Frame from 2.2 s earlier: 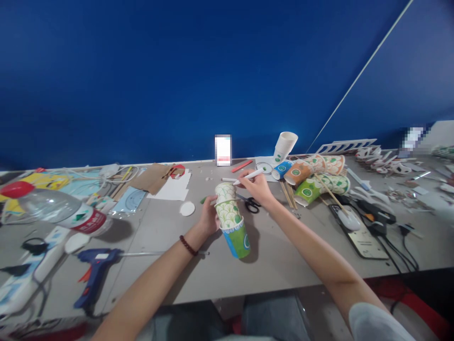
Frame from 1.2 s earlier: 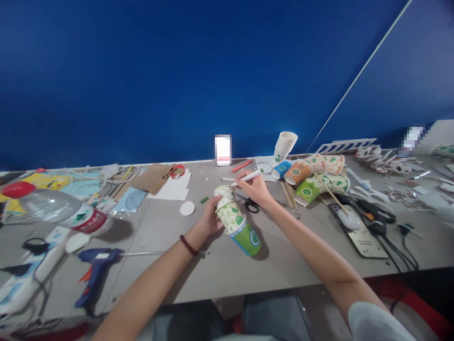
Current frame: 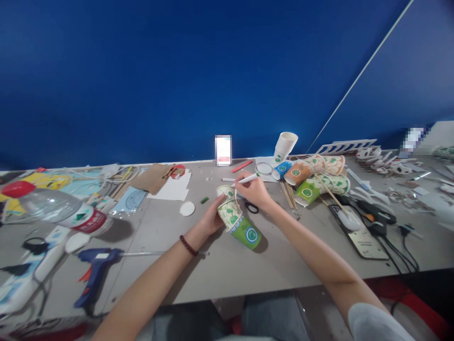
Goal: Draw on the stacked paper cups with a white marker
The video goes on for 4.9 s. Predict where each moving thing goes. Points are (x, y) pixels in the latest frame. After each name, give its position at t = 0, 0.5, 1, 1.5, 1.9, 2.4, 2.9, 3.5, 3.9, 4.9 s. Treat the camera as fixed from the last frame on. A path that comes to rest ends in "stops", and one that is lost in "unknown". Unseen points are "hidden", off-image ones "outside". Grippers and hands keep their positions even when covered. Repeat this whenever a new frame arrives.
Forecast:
stack of green, blue and leaf-patterned paper cups: (236, 220) (234, 219) (233, 217) (234, 217) (236, 218) (234, 218) (233, 217) (232, 217) (234, 216) (224, 215)

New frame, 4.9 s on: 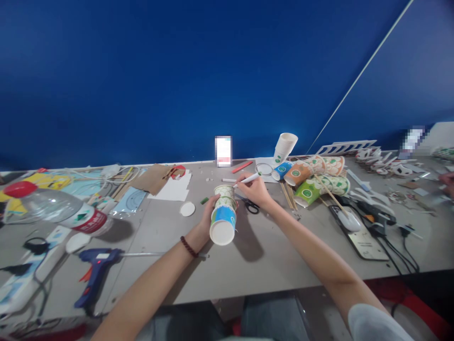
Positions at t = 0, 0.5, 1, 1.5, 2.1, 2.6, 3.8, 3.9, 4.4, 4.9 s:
stack of green, blue and leaf-patterned paper cups: (224, 216) (223, 218) (223, 221) (222, 221) (221, 220) (224, 221) (223, 223) (223, 223) (229, 225) (227, 224)

